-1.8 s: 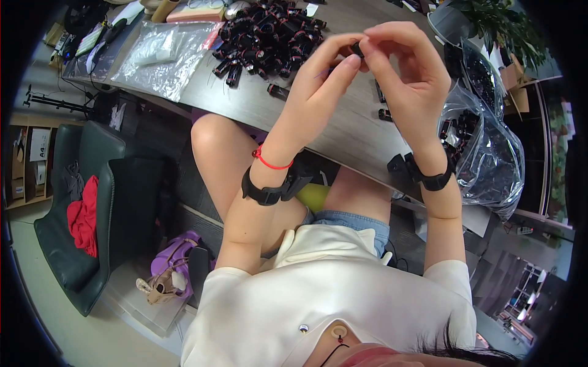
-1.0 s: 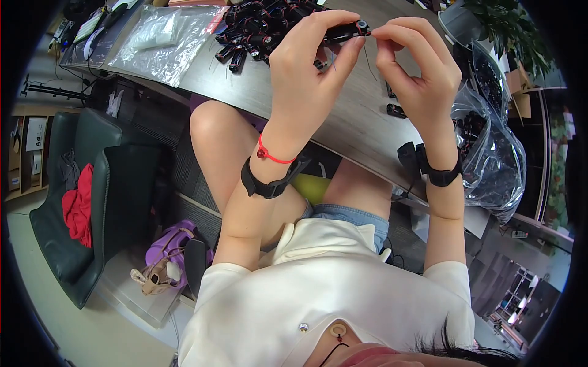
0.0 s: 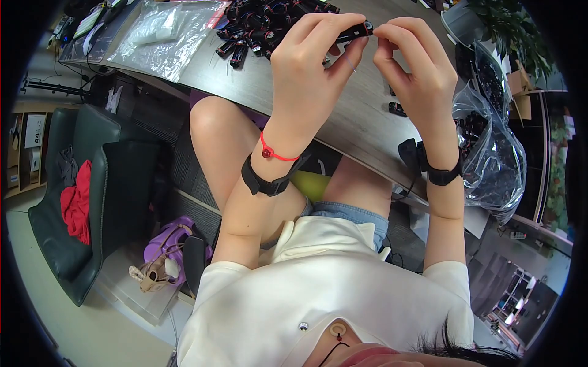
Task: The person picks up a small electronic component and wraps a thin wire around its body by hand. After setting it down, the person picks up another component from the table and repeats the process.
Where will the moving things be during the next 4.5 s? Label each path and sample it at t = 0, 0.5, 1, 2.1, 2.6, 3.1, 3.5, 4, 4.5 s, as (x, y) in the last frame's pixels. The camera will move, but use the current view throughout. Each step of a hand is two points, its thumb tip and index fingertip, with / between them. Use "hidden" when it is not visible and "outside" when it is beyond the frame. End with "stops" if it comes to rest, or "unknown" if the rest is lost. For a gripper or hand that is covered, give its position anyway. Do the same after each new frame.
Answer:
small black component with red bands and thin wire leads: (351, 32) (348, 32) (346, 32) (355, 35) (358, 40) (342, 13) (371, 26) (354, 22) (364, 34)
left hand: (362, 40)/(364, 18) (356, 41)/(358, 20) (358, 40)/(356, 22) (354, 33)/(349, 18) (356, 42)/(353, 35) (335, 22)/(337, 10) (358, 31)/(363, 22) (346, 32)/(351, 21) (355, 43)/(364, 32)
right hand: (382, 42)/(379, 30) (380, 41)/(376, 30) (379, 38)/(369, 26) (380, 48)/(372, 29) (383, 50)/(377, 34) (394, 50)/(383, 24) (434, 29)/(431, 12) (415, 40)/(403, 22) (405, 49)/(393, 31)

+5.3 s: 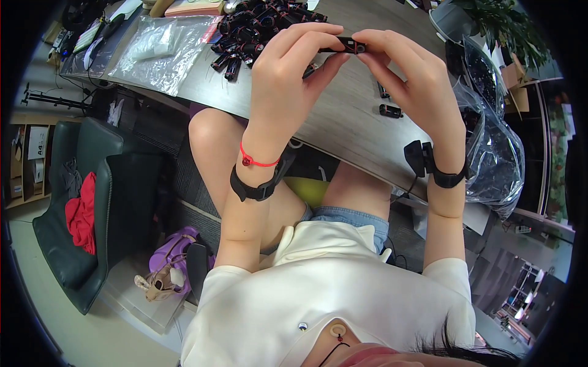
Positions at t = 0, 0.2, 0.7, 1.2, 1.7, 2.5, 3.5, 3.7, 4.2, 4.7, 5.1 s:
small black component with red bands and thin wire leads: (343, 45) (337, 45) (329, 41) (331, 40) (344, 38) (326, 38) (327, 35) (330, 37) (333, 40) (337, 49) (333, 45)
left hand: (338, 52)/(335, 42) (338, 49)/(335, 43) (318, 41)/(316, 34) (320, 41)/(315, 35) (296, 35)/(286, 29) (333, 50)/(328, 36) (325, 45)/(326, 31) (325, 47)/(328, 34) (326, 51)/(332, 39) (330, 57)/(333, 45) (332, 50)/(329, 42)
right hand: (367, 58)/(356, 35) (363, 57)/(351, 36) (360, 55)/(357, 44) (341, 52)/(342, 40) (356, 49)/(356, 38) (359, 62)/(348, 44) (380, 38)/(373, 22) (373, 43)/(364, 29) (369, 47)/(356, 31) (366, 57)/(354, 36) (360, 53)/(351, 36)

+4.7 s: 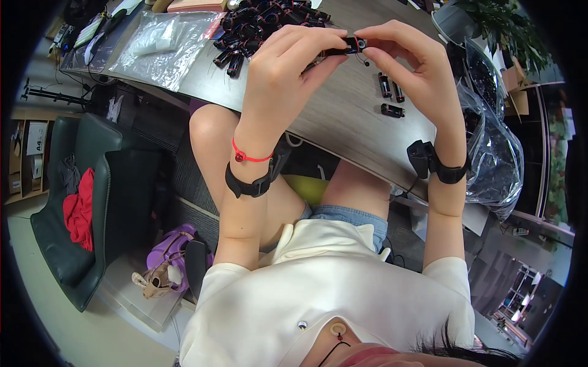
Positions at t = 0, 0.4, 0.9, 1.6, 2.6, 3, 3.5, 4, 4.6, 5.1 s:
small black component with red bands and thin wire leads: (343, 47) (339, 43) (323, 46) (328, 53) (330, 62) (333, 65) (335, 63) (326, 59) (342, 71) (338, 81)
left hand: (336, 54)/(339, 42) (338, 48)/(335, 40) (311, 33)/(304, 31) (316, 34)/(310, 26) (347, 75)/(328, 29) (349, 80)/(340, 53) (355, 74)/(345, 49) (344, 69)/(331, 44) (364, 75)/(349, 52) (356, 79)/(345, 62)
right hand: (370, 56)/(359, 35) (365, 52)/(356, 34) (358, 67)/(349, 51) (354, 59)/(351, 52) (366, 64)/(361, 59) (368, 66)/(364, 59) (372, 62)/(366, 54) (390, 81)/(359, 55) (377, 64)/(373, 60) (364, 73)/(352, 60)

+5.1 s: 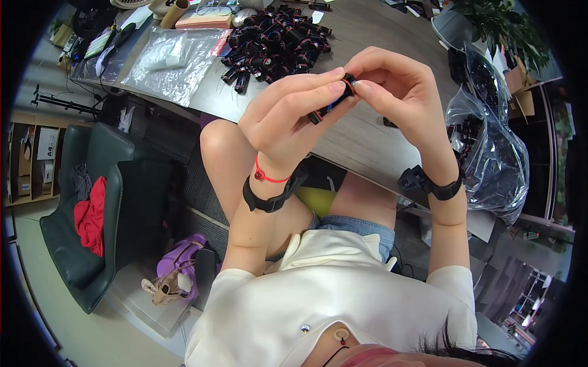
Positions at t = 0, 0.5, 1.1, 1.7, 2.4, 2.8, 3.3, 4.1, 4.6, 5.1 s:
small black component with red bands and thin wire leads: (333, 99) (331, 94) (336, 97) (337, 93) (339, 68) (342, 71) (340, 63) (343, 54) (298, 48) hidden
left hand: (350, 96)/(337, 82) (351, 90)/(338, 79) (352, 95)/(345, 83) (353, 92)/(346, 78) (344, 71)/(342, 42) (346, 78)/(347, 49) (345, 73)/(340, 43) (339, 71)/(351, 46) (306, 45)/(310, 33) (299, 50)/(286, 25)
right hand: (357, 90)/(345, 78) (356, 94)/(340, 81) (360, 92)/(343, 81) (359, 88)/(343, 80) (364, 58)/(350, 52) (361, 61)/(350, 47) (358, 60)/(346, 45) (351, 55)/(343, 45) (433, 57)/(431, 48) (483, 89)/(486, 83)

